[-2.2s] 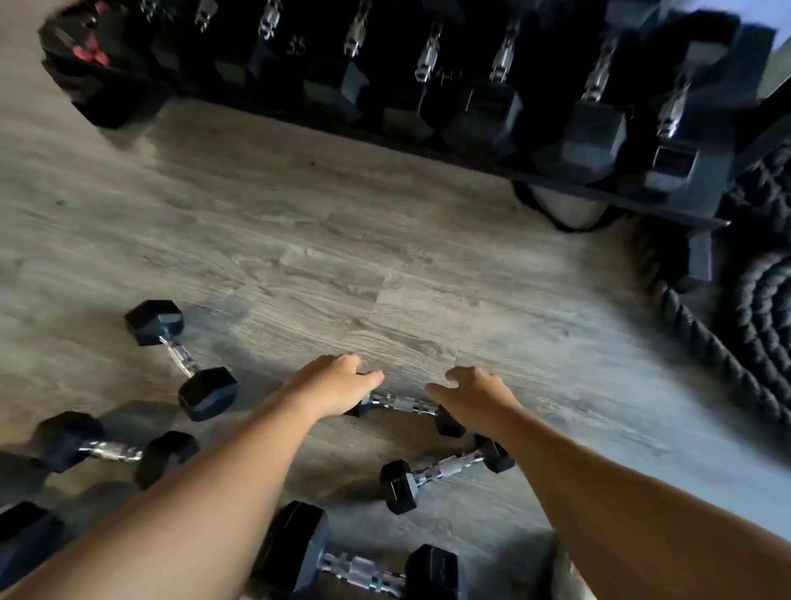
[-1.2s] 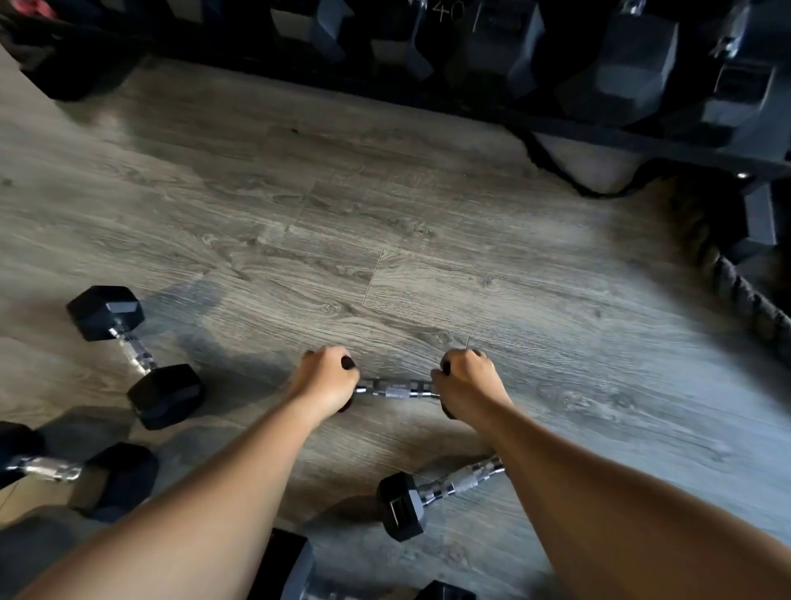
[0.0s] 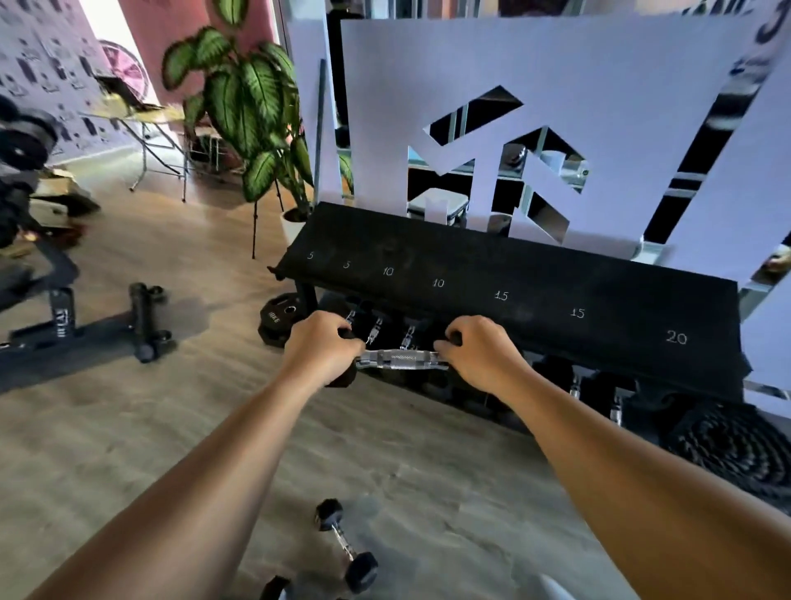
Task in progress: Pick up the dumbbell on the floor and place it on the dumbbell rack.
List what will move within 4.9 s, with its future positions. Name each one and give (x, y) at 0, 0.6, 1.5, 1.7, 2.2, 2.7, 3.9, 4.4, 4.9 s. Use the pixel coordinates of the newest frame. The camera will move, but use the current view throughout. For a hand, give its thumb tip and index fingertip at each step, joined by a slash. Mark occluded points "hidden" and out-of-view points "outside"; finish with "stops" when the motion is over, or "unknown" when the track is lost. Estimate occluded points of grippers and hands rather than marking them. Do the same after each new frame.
small black hex dumbbell: (402, 359) (395, 260) (327, 215) (322, 217) (316, 236) (308, 246) hidden hidden hidden
left hand: (359, 338)/(352, 340) (364, 257)/(361, 264) (306, 216)/(304, 218) (301, 220)/(300, 224) (302, 243)/(300, 249) (295, 255)/(293, 262) (148, 254)/(129, 285) (223, 416)/(219, 490) outside
right hand: (438, 340)/(450, 348) (415, 254)/(425, 258) (340, 209)/(345, 210) (334, 209)/(338, 211) (325, 226)/(326, 225) (315, 235)/(321, 234) (170, 240)/(161, 252) (211, 382)/(167, 413) (483, 588)/outside

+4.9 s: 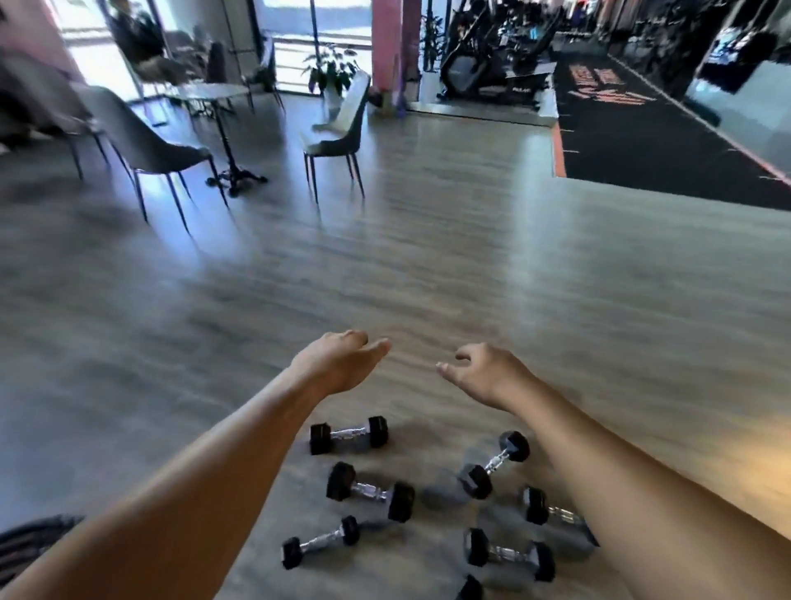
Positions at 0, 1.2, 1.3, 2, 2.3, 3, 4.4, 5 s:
small black hex dumbbell: (320, 542) (320, 542) (321, 536) (322, 526) (331, 467) (458, 376) hidden hidden
left hand: (380, 343)/(352, 368) (305, 519)/(293, 535) (306, 523)/(295, 539) (297, 524)/(296, 530) (303, 464)/(302, 471) (435, 358)/(425, 359) unknown
right hand: (428, 361)/(450, 353) (331, 517)/(341, 510) (333, 521)/(343, 514) (339, 508)/(344, 515) (350, 453)/(358, 460) (498, 379)/(503, 388) unknown

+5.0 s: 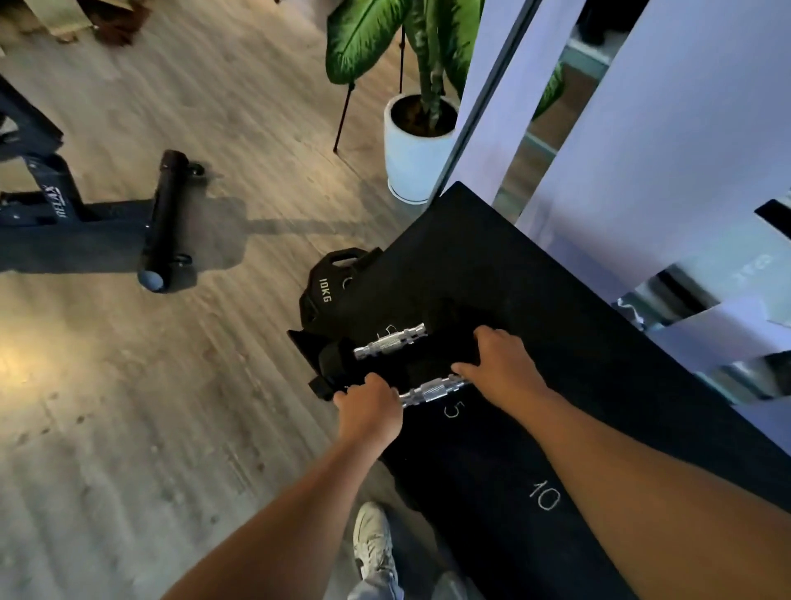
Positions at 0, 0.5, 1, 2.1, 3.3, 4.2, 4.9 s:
left hand: (389, 384)/(383, 395) (367, 378)/(352, 395) (223, 588)/(178, 584) outside outside outside outside
right hand: (451, 364)/(473, 349) (447, 346)/(463, 326) (322, 548)/(345, 492) outside outside outside outside

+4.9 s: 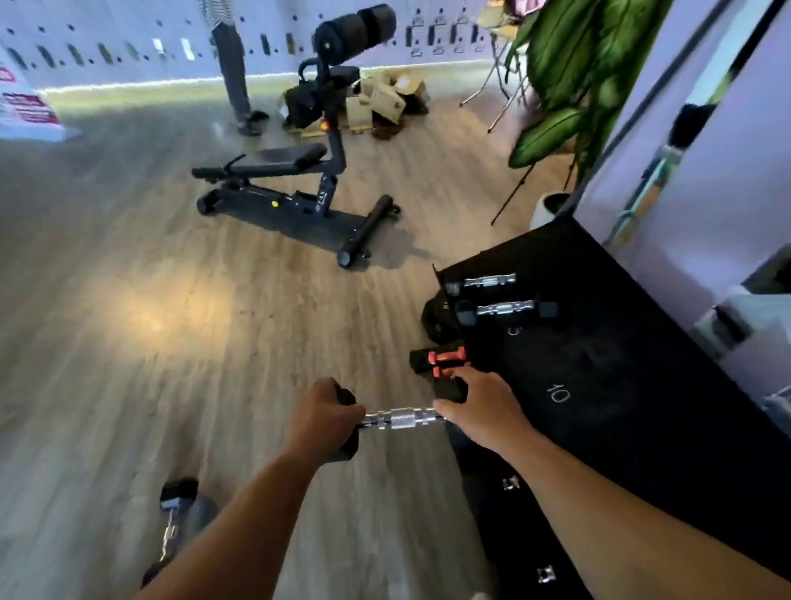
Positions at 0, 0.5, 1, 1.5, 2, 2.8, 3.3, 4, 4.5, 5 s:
medium black hex dumbbell: (400, 418) (579, 395) (573, 407) stops
medium black hex dumbbell: outside outside outside outside outside outside outside (214, 599) outside outside
left hand: (354, 412)/(347, 416) (540, 386)/(528, 385) (529, 396)/(520, 403) (492, 371)/(470, 377) (284, 389)/(264, 405) outside outside outside outside outside
right hand: (432, 401)/(447, 385) (615, 385)/(627, 368) (597, 389)/(616, 371) (545, 374)/(551, 360) (340, 382)/(353, 361) outside (119, 568)/(120, 557) (207, 585)/(199, 570) (159, 571)/(166, 557) (40, 508)/(65, 481)

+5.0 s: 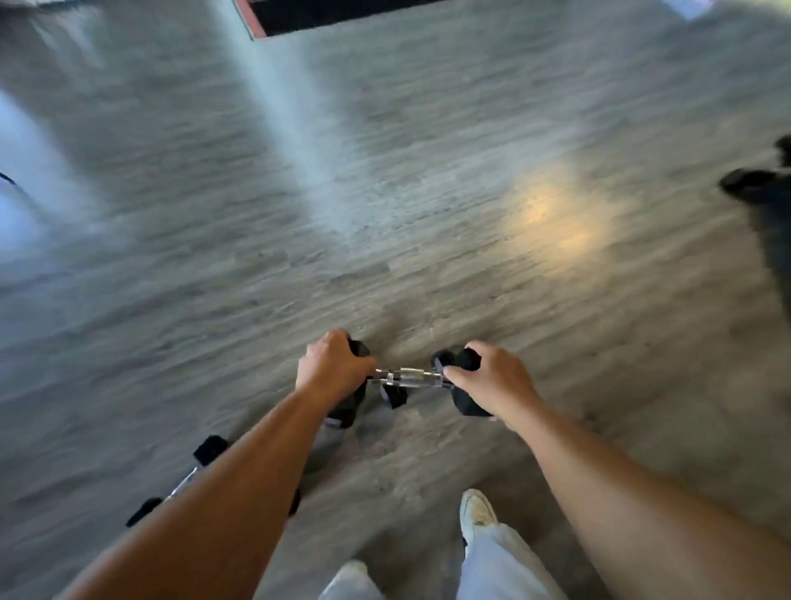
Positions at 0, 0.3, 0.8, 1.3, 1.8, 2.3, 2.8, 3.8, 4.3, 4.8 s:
medium black hex dumbbell: (409, 377) (454, 427) outside outside outside outside outside stops
left hand: (371, 361)/(354, 355) (423, 392)/(407, 376) outside outside outside outside outside (403, 315)/(375, 322) (376, 272)/(358, 288) (390, 332)/(378, 343)
right hand: (445, 368)/(472, 375) (509, 441)/(532, 457) outside unknown

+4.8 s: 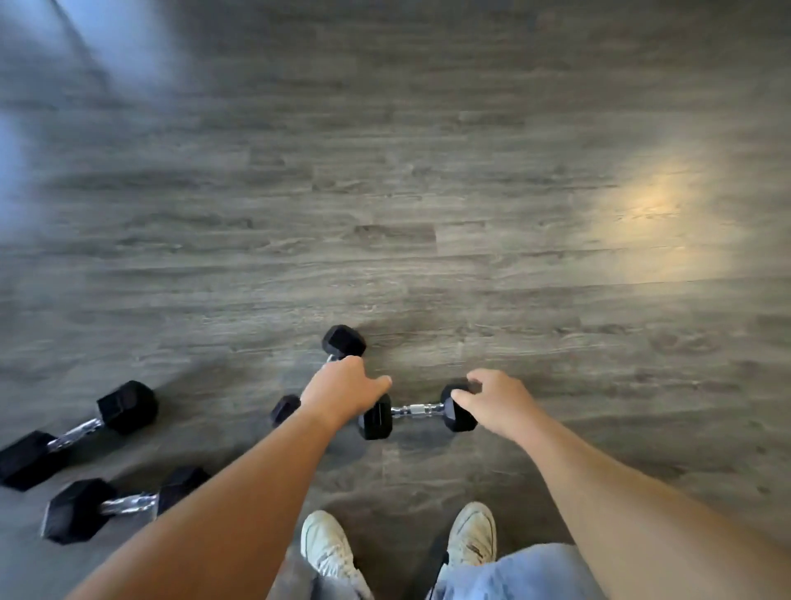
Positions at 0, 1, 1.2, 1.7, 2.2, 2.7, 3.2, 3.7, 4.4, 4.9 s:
large black hex dumbbell: (417, 411) (415, 413) (402, 417) outside hidden hidden hidden hidden hidden hidden
left hand: (385, 378)/(361, 381) (395, 409)/(371, 389) (378, 410)/(356, 393) outside unknown
right hand: (451, 390)/(467, 377) (433, 405)/(447, 392) (424, 408)/(439, 401) outside/(291, 504) unknown

